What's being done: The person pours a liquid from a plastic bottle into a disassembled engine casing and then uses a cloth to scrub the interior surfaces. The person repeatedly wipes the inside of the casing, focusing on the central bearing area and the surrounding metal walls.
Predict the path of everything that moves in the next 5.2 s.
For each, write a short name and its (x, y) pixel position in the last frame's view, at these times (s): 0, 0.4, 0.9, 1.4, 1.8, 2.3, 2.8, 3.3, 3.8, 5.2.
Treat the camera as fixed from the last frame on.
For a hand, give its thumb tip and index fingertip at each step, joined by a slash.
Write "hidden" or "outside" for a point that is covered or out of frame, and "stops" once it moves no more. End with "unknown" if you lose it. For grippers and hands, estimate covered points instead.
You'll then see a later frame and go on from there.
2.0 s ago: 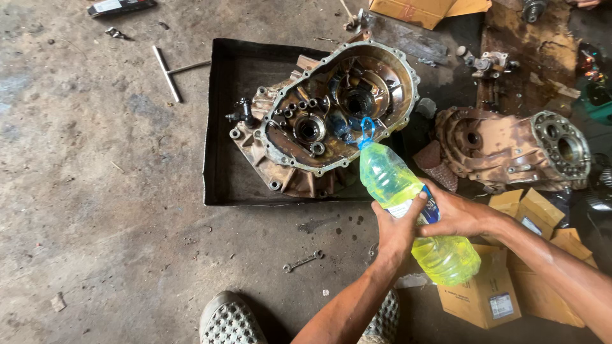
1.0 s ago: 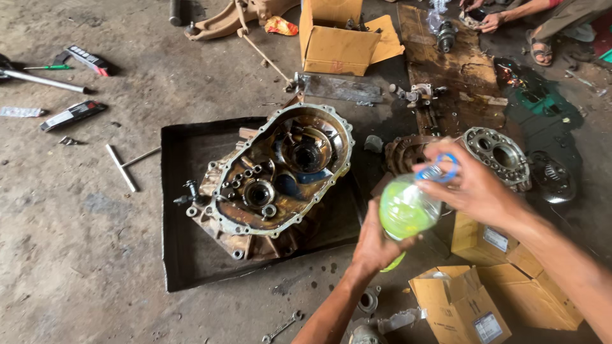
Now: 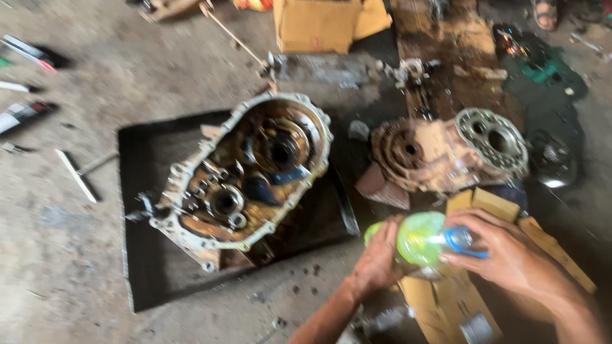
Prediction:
plastic bottle of yellow-green liquid: (419, 241) (417, 225) (402, 217) (400, 224) (405, 232) (396, 209) stops
round metal release bearing: (343, 297) (343, 297) (343, 297) (354, 324) (320, 338) outside outside outside outside outside
left hand: (420, 271)/(402, 215) (411, 253)/(397, 212) (382, 269)/(363, 230) (366, 333)/(356, 306) (335, 334)/(330, 302) outside (130, 323)/(111, 279) (14, 221)/(25, 198) (121, 268)/(97, 223) (162, 268)/(167, 266)
right hand: (442, 255)/(444, 223) (439, 235)/(436, 209) (424, 213)/(425, 184) (430, 214)/(442, 172) (410, 204)/(425, 171) (304, 253)/(289, 211) (315, 211)/(297, 190) (140, 138)/(133, 129) (237, 212)/(228, 205) (282, 205)/(277, 213)

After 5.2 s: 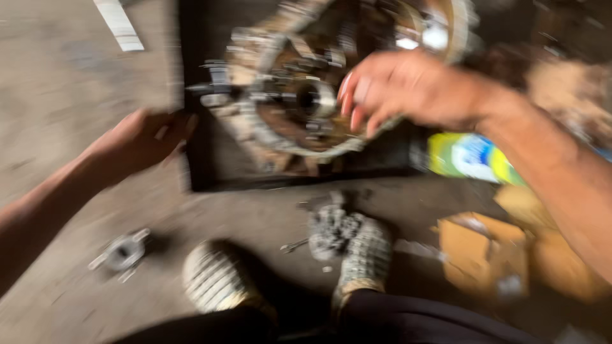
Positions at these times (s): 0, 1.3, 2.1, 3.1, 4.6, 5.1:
large bundle of grey cotton waste: (332, 229) (260, 72) (68, 28) hidden (138, 139) (138, 139)
small wad of grey cotton waste: hidden hidden hidden hidden (325, 83) (293, 41)
left hand: (188, 136)/(191, 134) (249, 31)/(235, 34) outside (26, 61)/outside (250, 96)/(255, 79) (254, 94)/(231, 38)
right hand: (363, 97)/(345, 104) (282, 89)/(279, 87) (294, 148)/(288, 161) (461, 119)/(453, 98) (334, 99)/(319, 94) (322, 67)/(301, 48)

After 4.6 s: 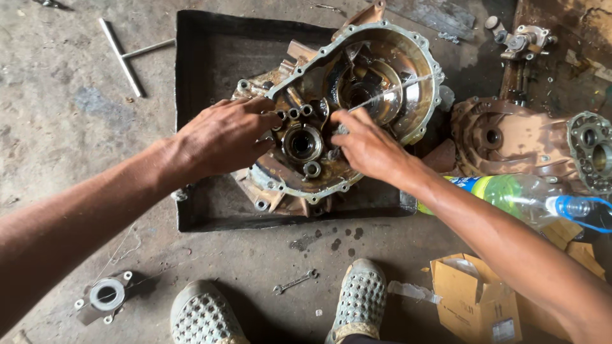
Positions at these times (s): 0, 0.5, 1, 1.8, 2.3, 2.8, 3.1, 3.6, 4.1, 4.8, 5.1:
small wad of grey cotton waste: (339, 134) (312, 94) (294, 97) (280, 95) (291, 94) (253, 102) (258, 105) (263, 115) (298, 106) (296, 58) (300, 68)
left hand: (277, 143)/(281, 127) (277, 139)/(263, 90) (275, 134)/(261, 92) (273, 135)/(255, 91) (275, 155)/(235, 94) (271, 163)/(240, 100) (268, 164)/(235, 102) (269, 164)/(236, 102) stops
right hand: (346, 148)/(333, 143) (335, 119)/(318, 100) (300, 97)/(299, 91) (298, 97)/(287, 98) (301, 94)/(289, 93) (268, 115)/(251, 118) (279, 106)/(264, 109) (274, 113)/(261, 113) (300, 105)/(289, 100) (306, 64)/(291, 67) (317, 72)/(297, 68)

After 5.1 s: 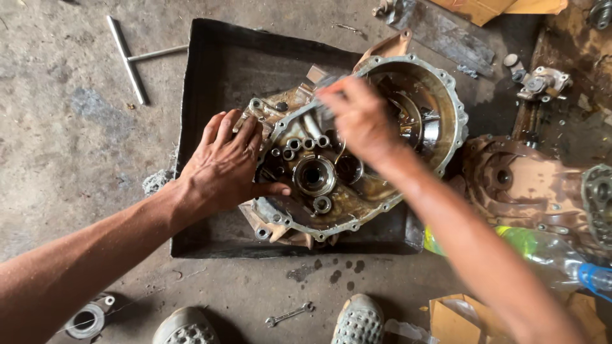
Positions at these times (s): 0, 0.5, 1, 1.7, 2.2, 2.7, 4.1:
small wad of grey cotton waste: (327, 94) (327, 115) (366, 104) (336, 117) (336, 132) (335, 142) (352, 167)
left hand: (288, 195)/(259, 122) (280, 198)/(253, 125) (306, 189)/(282, 117) (298, 192)/(273, 115) (295, 195)/(271, 119) (294, 194)/(270, 117) (293, 187)/(264, 98)
right hand: (344, 100)/(323, 93) (334, 127)/(333, 111) (357, 112)/(368, 99) (349, 121)/(338, 105) (350, 151)/(343, 145) (359, 155)/(342, 152) (347, 186)/(346, 179)

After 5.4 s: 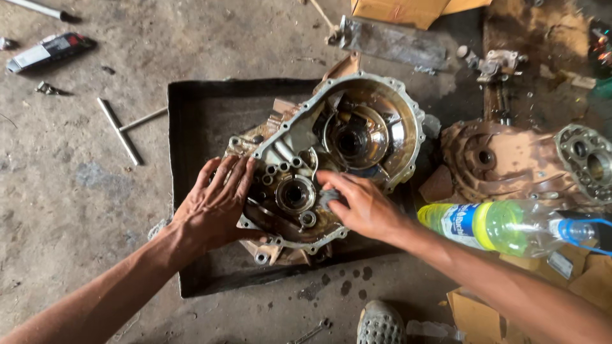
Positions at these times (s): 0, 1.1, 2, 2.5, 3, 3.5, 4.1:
small wad of grey cotton waste: (330, 198) (352, 195) (324, 176) (325, 181) (306, 175) (306, 185) (315, 157)
left hand: (264, 242)/(249, 158) (265, 243)/(248, 154) (264, 240)/(248, 154) (258, 231)/(244, 144) (231, 212)/(223, 135) (202, 78)/(191, 74) (254, 170)/(229, 128)
right hand: (334, 206)/(324, 186) (363, 194)/(351, 195) (326, 182)/(322, 173) (333, 187)/(322, 174) (319, 183)/(303, 171) (318, 188)/(301, 177) (315, 169)/(314, 150)

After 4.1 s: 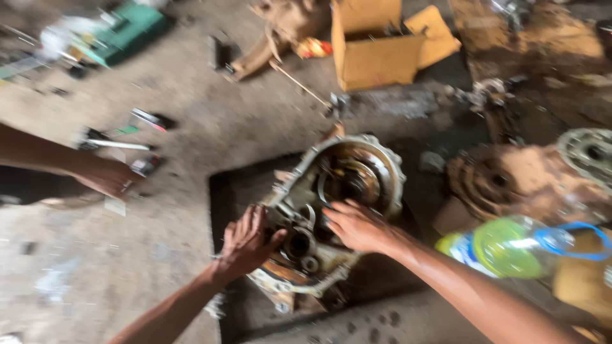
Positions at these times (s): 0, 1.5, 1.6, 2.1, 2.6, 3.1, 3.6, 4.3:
small wad of grey cotton waste: (329, 216) (330, 228) (320, 208) (305, 209) (316, 188) (321, 194) (332, 168) (334, 159)
left hand: (281, 236)/(260, 208) (296, 246)/(264, 209) stops
right hand: (331, 226)/(327, 211) (342, 233)/(336, 231) (332, 214)/(326, 210) (321, 220)/(308, 212) (332, 196)/(319, 185) (330, 209)/(324, 202) (317, 181)/(320, 185) (333, 158)/(343, 154)

